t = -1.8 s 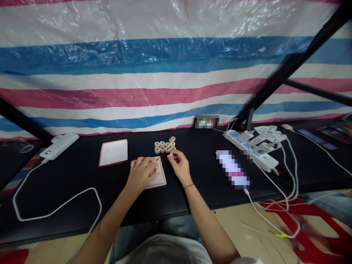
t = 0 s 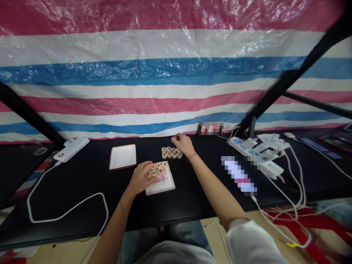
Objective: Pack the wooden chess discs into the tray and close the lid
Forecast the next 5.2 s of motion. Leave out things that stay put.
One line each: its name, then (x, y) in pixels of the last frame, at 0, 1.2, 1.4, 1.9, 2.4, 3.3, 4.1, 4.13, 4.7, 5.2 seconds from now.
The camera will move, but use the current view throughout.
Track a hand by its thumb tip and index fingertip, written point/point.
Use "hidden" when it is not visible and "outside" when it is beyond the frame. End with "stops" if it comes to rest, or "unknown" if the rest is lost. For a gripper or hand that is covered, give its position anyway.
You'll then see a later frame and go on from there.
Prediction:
wooden chess disc, red character: (178, 137) (179, 159) (178, 160) (173, 159) (166, 168) (167, 167) hidden hidden hidden hidden
wooden chess disc, black character: (164, 150) (164, 150) (164, 150) (164, 150) (164, 150) (164, 150) (157, 154) (157, 155) (150, 159) (164, 154)
left hand: (155, 177)/(154, 165) (166, 172)/(167, 172) (168, 174)/(170, 175) (165, 172)/(166, 162) (162, 175)/(160, 159) (158, 173)/(157, 157) (150, 167)/(148, 152) (149, 165)/(147, 151) (150, 164)/(151, 158) (152, 174)/(152, 174)
right hand: (173, 141)/(174, 143) (181, 154)/(177, 157) (180, 155)/(177, 157) (172, 159)/(170, 157) (168, 172)/(166, 169) (168, 167)/(167, 163) (161, 151)/(161, 148) (161, 151)/(161, 147) (150, 161)/(149, 155) (165, 153)/(165, 152)

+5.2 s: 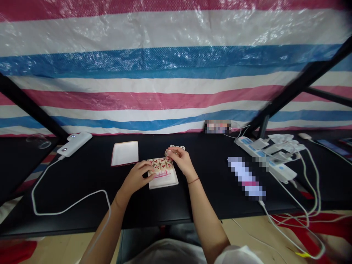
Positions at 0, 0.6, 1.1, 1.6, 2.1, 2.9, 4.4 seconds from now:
wooden chess disc, black character: (167, 153) (167, 155) (164, 164) (153, 177) stops
wooden chess disc, black character: (172, 147) (172, 147) (172, 147) (172, 147) (172, 147) (172, 143) (167, 155)
left hand: (154, 172)/(154, 172) (156, 179)/(155, 178) (154, 175)/(154, 176) (148, 165)/(150, 160) (148, 165)/(151, 160) (147, 163)/(151, 160) (151, 167)/(150, 165)
right hand: (168, 152)/(168, 150) (166, 155)/(167, 153) (163, 168)/(162, 163) (155, 180)/(151, 179) (154, 178)/(151, 173) (169, 145)/(171, 142) (164, 155)/(165, 154)

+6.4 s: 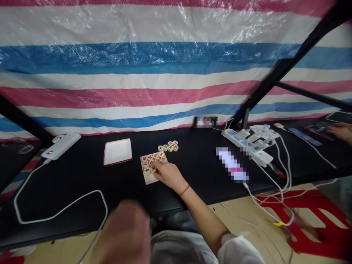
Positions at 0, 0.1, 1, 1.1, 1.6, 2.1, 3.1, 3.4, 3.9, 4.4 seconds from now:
wooden chess disc, black character: (170, 144) (170, 144) (168, 140) (168, 140) (155, 152) (166, 148) (167, 166) (161, 169) (160, 167) (159, 167)
right hand: (156, 171)/(153, 168) (156, 172)/(153, 168) (169, 145)/(166, 143) (169, 145)/(166, 142) (157, 151)/(155, 146) (165, 150)/(164, 148) (167, 169)/(164, 164) (162, 173)/(160, 170) (161, 171)/(160, 165) (160, 171)/(160, 167)

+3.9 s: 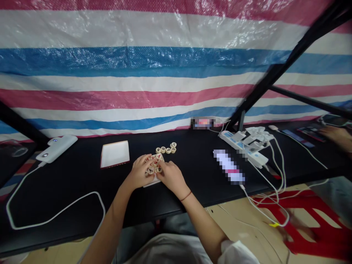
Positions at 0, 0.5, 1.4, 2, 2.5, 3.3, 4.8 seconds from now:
wooden chess disc, black character: (173, 145) (173, 145) (173, 143) (165, 152) (168, 150) (166, 163) (162, 165)
left hand: (151, 174)/(156, 161) (151, 174)/(156, 160) (156, 172)/(155, 153) (156, 159)/(157, 154) (163, 172)/(163, 171) (157, 170)/(156, 156) (154, 171)/(156, 156)
right hand: (159, 173)/(158, 167) (157, 174)/(157, 169) (173, 142)/(174, 140) (164, 152)/(164, 153) (169, 149)/(168, 152) (164, 166)/(165, 161) (167, 162)/(165, 157)

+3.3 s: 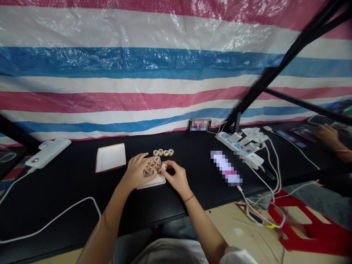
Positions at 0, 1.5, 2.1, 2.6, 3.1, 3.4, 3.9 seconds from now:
wooden chess disc, black character: (156, 153) (156, 153) (155, 153) (155, 152) (157, 147) (147, 164) (138, 182)
left hand: (154, 174)/(154, 159) (152, 175)/(154, 159) (152, 175)/(153, 159) (152, 175)/(153, 159) (153, 170)/(151, 152) (145, 168)/(148, 160) (141, 182)/(141, 180)
right hand: (161, 169)/(163, 164) (165, 165)/(163, 160) (158, 154)/(151, 154) (159, 153)/(153, 155) (158, 151)/(155, 147) (145, 170)/(145, 164) (150, 169)/(150, 163)

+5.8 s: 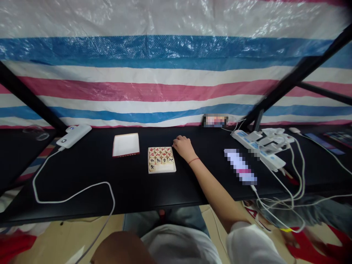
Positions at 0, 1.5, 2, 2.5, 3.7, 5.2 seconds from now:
wooden chess disc, black character: hidden (167, 153) (162, 160) (158, 168) (155, 167) hidden
wooden chess disc, black character: (178, 140) (178, 140) (178, 140) (178, 140) (178, 140) (170, 158)
right hand: (173, 145)/(174, 144) (165, 155)/(164, 152) (162, 161)/(162, 156) (177, 150)/(177, 150) (161, 168)/(160, 168) (171, 157)/(169, 155)

